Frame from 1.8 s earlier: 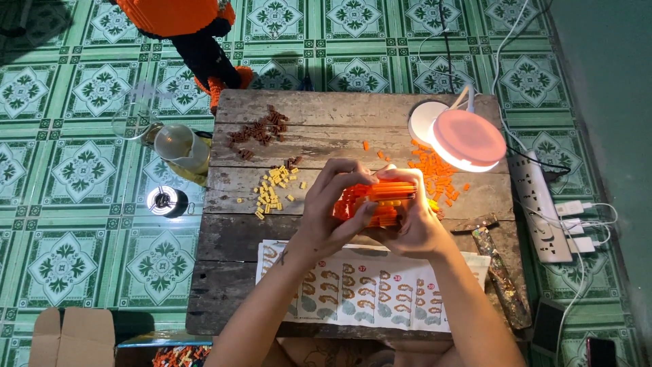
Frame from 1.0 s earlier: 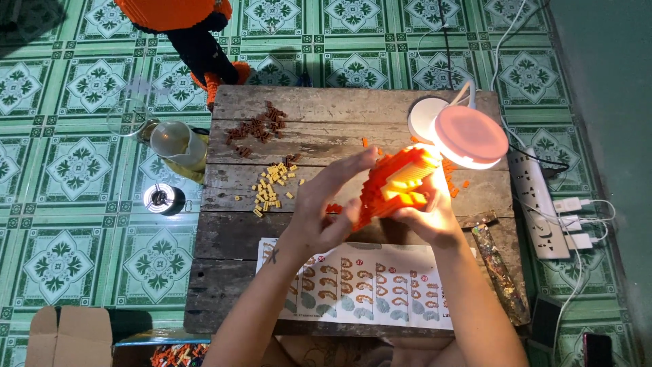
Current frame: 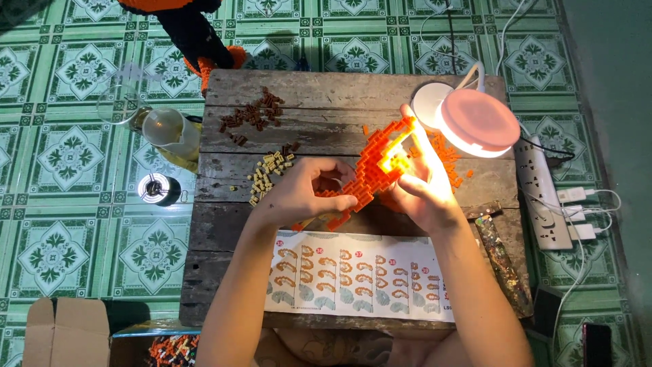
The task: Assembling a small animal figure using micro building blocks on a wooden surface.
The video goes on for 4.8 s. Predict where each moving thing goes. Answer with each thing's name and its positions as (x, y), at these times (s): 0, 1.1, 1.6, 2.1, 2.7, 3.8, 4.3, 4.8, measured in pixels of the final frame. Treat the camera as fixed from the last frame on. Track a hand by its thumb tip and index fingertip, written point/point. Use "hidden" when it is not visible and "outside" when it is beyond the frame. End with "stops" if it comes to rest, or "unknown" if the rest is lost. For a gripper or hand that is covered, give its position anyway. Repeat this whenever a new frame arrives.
orange and yellow block ear: (393, 158) (401, 150) (398, 149) (396, 149) (395, 147) (402, 140) stops
flat orange double-loop block piece: (359, 187) (367, 185) (363, 184) (361, 182) (361, 179) (363, 168) (363, 160) (360, 162)
left hand: (352, 202)/(353, 188) (361, 202)/(365, 189) (358, 200)/(361, 189) (360, 200)/(361, 188) (359, 197)/(360, 189) (369, 179)/(354, 140) (379, 174)/(373, 169) (377, 176)/(370, 165)
right hand: (407, 182)/(405, 109) (398, 197)/(405, 114) (393, 195)/(402, 116) (389, 194)/(400, 118) (386, 190)/(399, 120) (385, 179)/(410, 113) (388, 171)/(411, 116) (388, 173)/(412, 116)

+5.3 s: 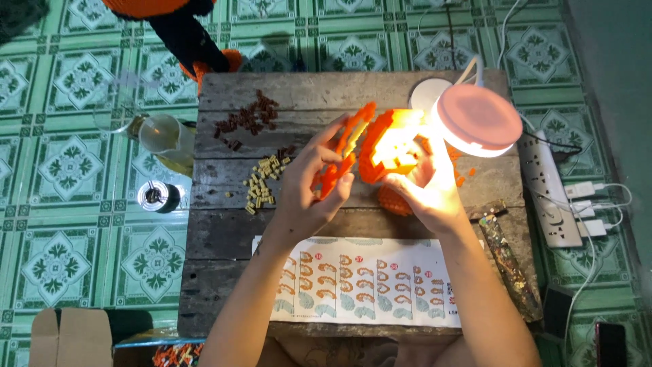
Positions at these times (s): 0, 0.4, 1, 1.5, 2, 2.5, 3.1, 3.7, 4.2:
orange and yellow block ear: (394, 145) (385, 142) (357, 145) (364, 146) stops
flat orange double-loop block piece: (341, 153) (314, 160) (316, 166) (314, 159) (327, 209) (355, 270) (353, 267) (356, 265) (318, 200)
left hand: (350, 174)/(344, 168) (303, 134)/(309, 148) (293, 131)/(299, 147) (293, 136)/(295, 124) (293, 198)/(295, 190) (304, 284)/(292, 255) (352, 293)/(333, 246) (354, 284)/(358, 250) (309, 215)/(309, 193)
right hand: (386, 182)/(414, 119) (369, 174)/(396, 135) (365, 175)/(368, 142) (354, 310)/(351, 275) (363, 316)/(356, 293) (389, 304)/(389, 290) (354, 317)/(372, 256) (399, 234)/(413, 191) (394, 211)/(392, 174)

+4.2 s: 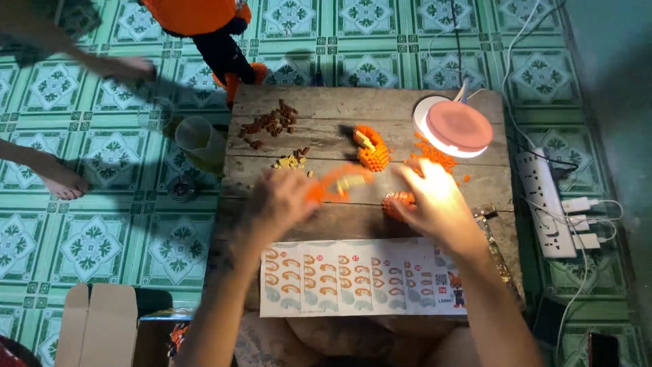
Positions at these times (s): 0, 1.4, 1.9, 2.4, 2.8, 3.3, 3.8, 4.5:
orange and yellow block ear: (371, 149) (344, 197) (346, 209) (345, 173) (354, 172) (356, 170) (342, 167) (354, 183)
flat orange double-loop block piece: (324, 190) (340, 120) stops
orange block ear with brown trim: (398, 205) (398, 205) (375, 172) (354, 135) stops
left hand: (315, 203)/(316, 183) (346, 188)/(345, 176) (339, 199)/(338, 190) (339, 167)/(336, 158) (365, 170)/(358, 156) (364, 171)/(361, 152) (344, 161)/(340, 144) (359, 172)/(363, 164)
right hand: (391, 202)/(390, 169) (401, 221)/(418, 181) (378, 191)/(377, 156) (370, 172)/(365, 162) (370, 177)/(370, 172) (378, 166)/(374, 165) (371, 176)/(367, 174) (369, 183)/(379, 166)

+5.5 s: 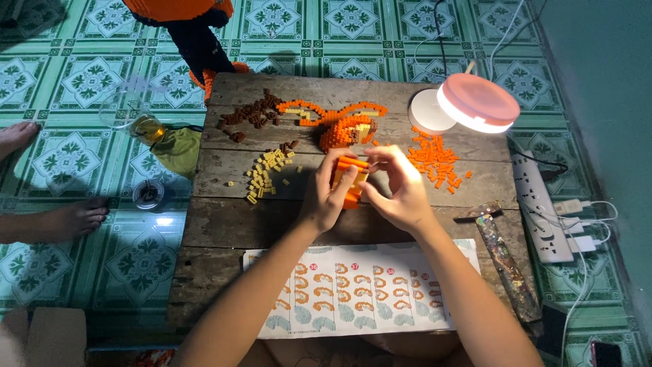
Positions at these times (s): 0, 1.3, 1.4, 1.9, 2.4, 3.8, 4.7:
orange and yellow block ear: (351, 179) (385, 166) (383, 166) (359, 157) (353, 182) (349, 185) (342, 178)
left hand: (356, 166)/(359, 159) (381, 199)/(371, 147) (389, 206)/(380, 154) (344, 165)/(352, 128) (348, 165)/(362, 155) (349, 158)/(356, 169) (339, 151)/(354, 158)
right hand: (357, 182)/(363, 150) (397, 157)/(388, 134) (396, 157)/(387, 137) (367, 166)/(363, 159) (350, 195)/(360, 147) (366, 180)/(374, 167) (380, 163)/(379, 142)

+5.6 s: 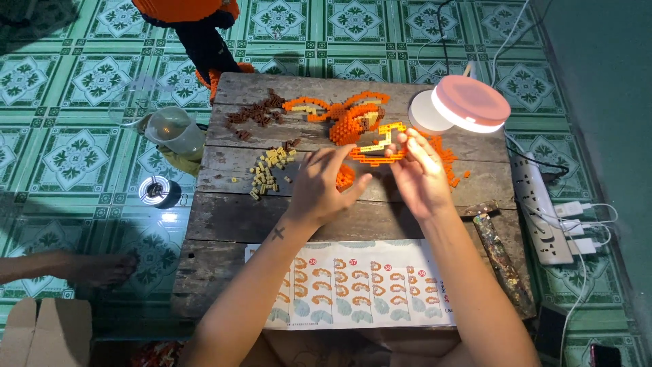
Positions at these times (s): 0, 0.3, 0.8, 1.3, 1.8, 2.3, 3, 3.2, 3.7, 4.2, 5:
orange and yellow block ear: (344, 177) (345, 176) (347, 170) (348, 165) hidden hidden hidden hidden hidden hidden (341, 157)
thin orange and yellow block ring: (379, 146) (362, 146) (371, 139) (380, 131) (355, 146) (346, 152) (349, 152) (349, 153) (345, 151) (350, 154) (352, 164)
left hand: (365, 176)/(356, 145) (346, 154)/(336, 130) (361, 180)/(355, 160) (350, 176)/(350, 156) (363, 170)/(354, 157) (363, 163)/(354, 161) (365, 165)/(355, 161) (364, 166)/(356, 161) (361, 165)/(356, 162) (366, 163)/(360, 166) (373, 173)/(359, 172)
right hand: (412, 141)/(410, 128) (393, 149)/(395, 137) (393, 148)/(397, 136) (401, 144)/(404, 136) (381, 151)/(386, 147) (369, 162)/(375, 157) (377, 161)/(385, 159) (377, 162)/(383, 160) (400, 153)/(399, 151) (372, 166)/(374, 162) (384, 160)/(388, 153)

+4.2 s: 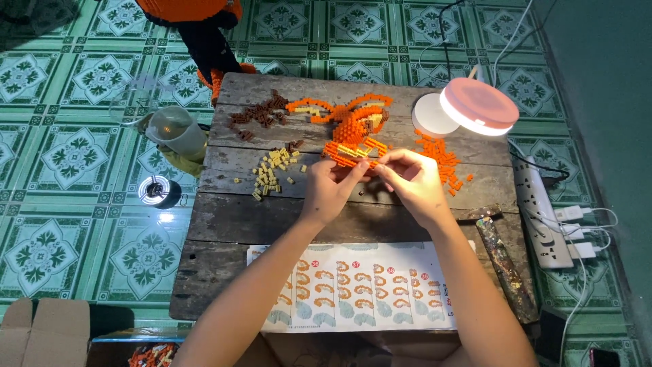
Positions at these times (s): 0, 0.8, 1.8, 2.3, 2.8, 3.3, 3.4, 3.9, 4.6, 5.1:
thin orange and yellow block ring: (354, 154) (357, 164) (362, 195) (361, 193) (352, 188) (356, 187) (356, 188) (366, 186) stops
left hand: (371, 163)/(365, 167) (378, 174)/(363, 172) (367, 174)/(369, 168) (364, 171)/(369, 167) (349, 164)/(354, 162) (352, 164)/(357, 163) (352, 167)/(360, 163) (364, 176)/(369, 167) (369, 182)/(374, 170) (371, 188)/(377, 171)
right hand: (377, 167)/(378, 163) (388, 160)/(393, 153) (395, 165)/(398, 158) (379, 166)/(377, 151) (367, 150)/(369, 146) (387, 153)/(387, 150) (398, 156)/(398, 146) (379, 179)/(378, 168) (383, 179)/(381, 172) (388, 170)/(386, 161)

